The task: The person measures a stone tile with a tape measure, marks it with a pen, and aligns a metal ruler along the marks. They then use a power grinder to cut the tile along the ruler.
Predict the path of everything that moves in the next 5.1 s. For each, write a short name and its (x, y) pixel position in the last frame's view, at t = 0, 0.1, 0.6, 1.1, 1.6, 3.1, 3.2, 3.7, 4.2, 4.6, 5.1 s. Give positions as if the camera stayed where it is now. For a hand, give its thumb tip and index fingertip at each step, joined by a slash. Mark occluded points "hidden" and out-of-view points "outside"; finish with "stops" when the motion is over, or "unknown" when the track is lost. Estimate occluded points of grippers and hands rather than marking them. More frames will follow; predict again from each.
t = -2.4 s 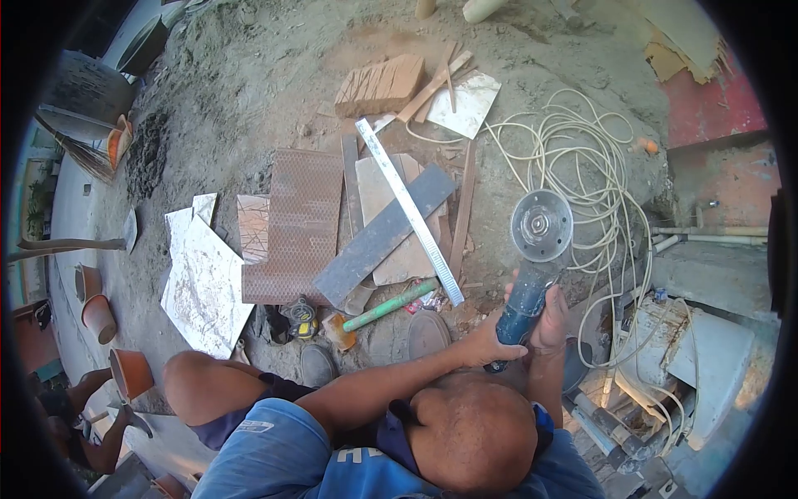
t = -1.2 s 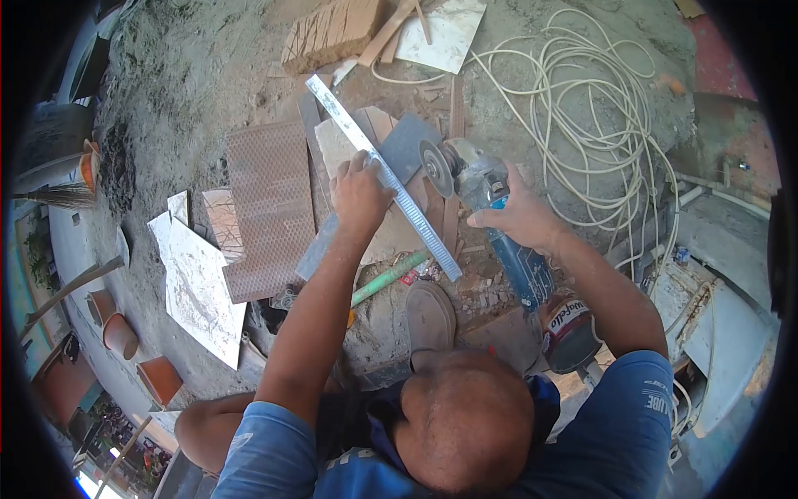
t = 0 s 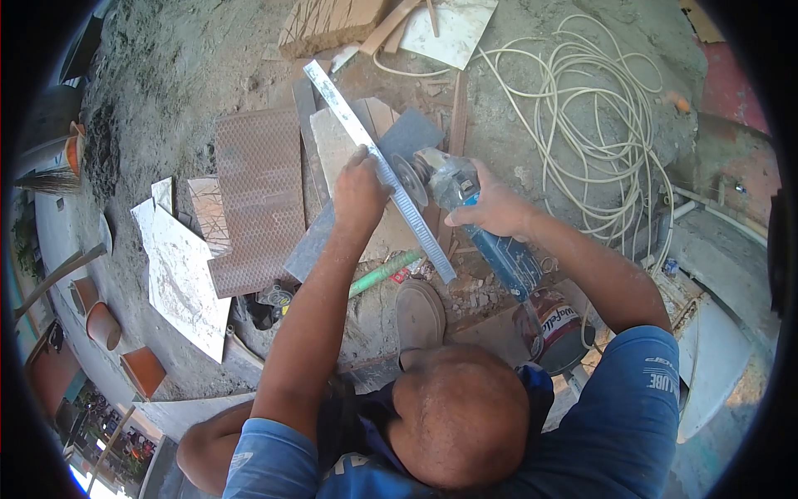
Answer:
blue angle grinder: (480, 222) (479, 221) (478, 221) (471, 213) (442, 175) (494, 192) (502, 204) (494, 209) (489, 224) (480, 227) (473, 213)
long metal ruler: (380, 166) (380, 166) (380, 166) (380, 165) (379, 165) (367, 173) (330, 186) (264, 188) stops
long dark grey stone tile: (363, 195) (363, 195) (363, 195) (363, 195) (363, 195) (363, 195) (363, 195) (363, 195) (363, 195) (363, 195) (374, 182)
left hand: (387, 192)/(372, 161) (387, 191)/(372, 160) (385, 190)/(373, 160) (386, 190)/(374, 164) (386, 189)/(373, 163) (384, 195)/(360, 174) (341, 200)/(318, 182) (507, 309)/(479, 244) (484, 326)/(489, 270) (459, 327)/(462, 276) (371, 237)/(337, 202)
right hand: (449, 222)/(473, 164) (449, 223)/(474, 164) (449, 222)/(473, 163) (440, 213)/(466, 157) (412, 175)/(446, 120) (473, 181)/(503, 140) (484, 190)/(508, 155) (477, 209)/(523, 171) (463, 301)/(459, 248) (451, 289)/(460, 249) (456, 257)/(487, 225)

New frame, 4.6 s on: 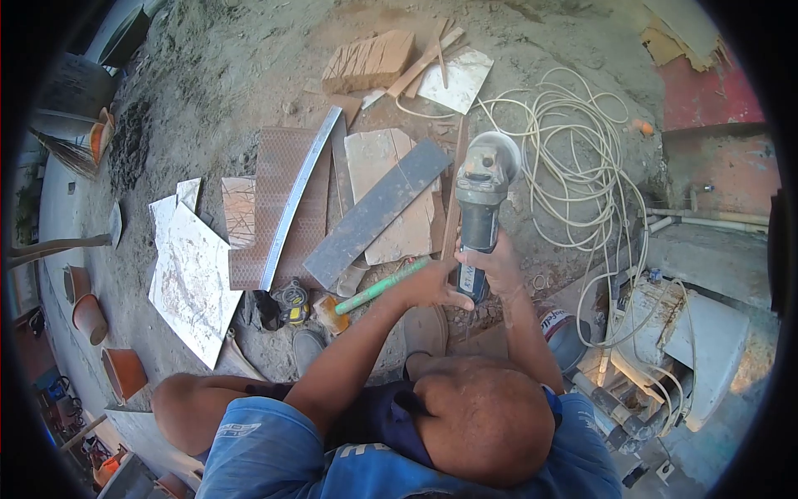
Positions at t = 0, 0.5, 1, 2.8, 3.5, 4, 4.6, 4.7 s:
blue angle grinder: (481, 215) (475, 211) (431, 193) hidden (430, 189) (431, 191) (435, 199) (435, 200)
long dark grey stone tile: (378, 212) (390, 202) (399, 193) stops
left hand: (467, 309)/(467, 269) (388, 239)/(362, 205) (405, 222)/(387, 186) (409, 219)/(393, 184) stops
right hand: (462, 256)/(467, 229) (463, 245)/(486, 224) (430, 221)/(449, 201) unknown

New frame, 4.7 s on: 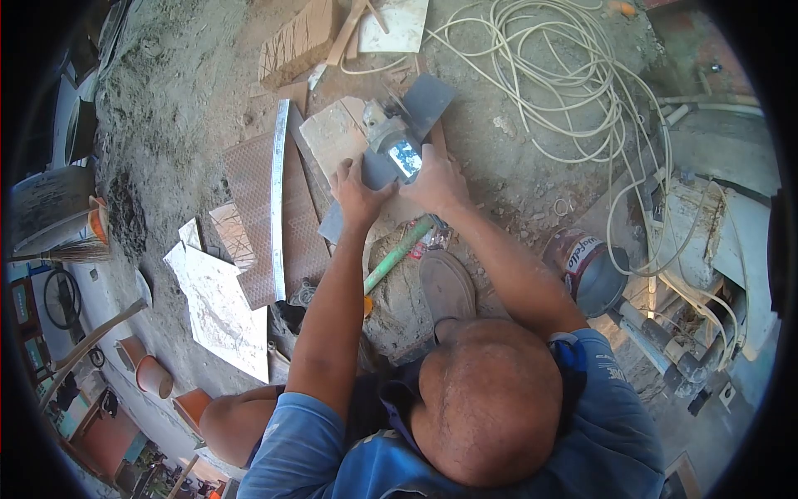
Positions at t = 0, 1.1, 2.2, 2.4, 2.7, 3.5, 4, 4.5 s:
blue angle grinder: (405, 158) (415, 169) (427, 182) (416, 168) (409, 159) (412, 161) (417, 168) hidden
right hand: (408, 187)/(428, 159) (420, 195)/(437, 170) (431, 213)/(450, 182) (422, 197)/(440, 169) (413, 187)/(432, 162) (416, 189)/(434, 163) (420, 195)/(439, 167) unknown

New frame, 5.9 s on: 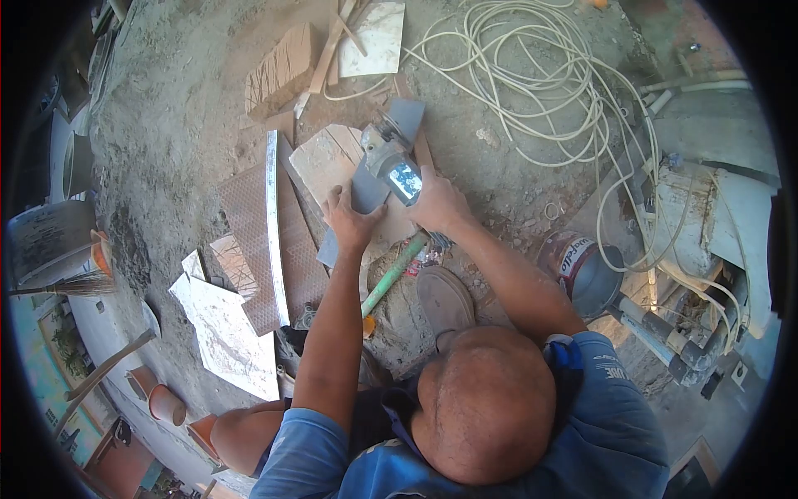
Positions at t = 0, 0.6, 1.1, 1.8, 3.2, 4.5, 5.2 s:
blue angle grinder: (407, 181) (447, 185) (404, 172) (399, 172) (406, 174) (409, 182) (421, 198)
right hand: (411, 210)/(427, 180) (448, 215)/(468, 187) (411, 200)/(424, 179) (406, 201)/(421, 177) (414, 203)/(427, 180) (418, 210)/(431, 187) (429, 224)/(442, 201)

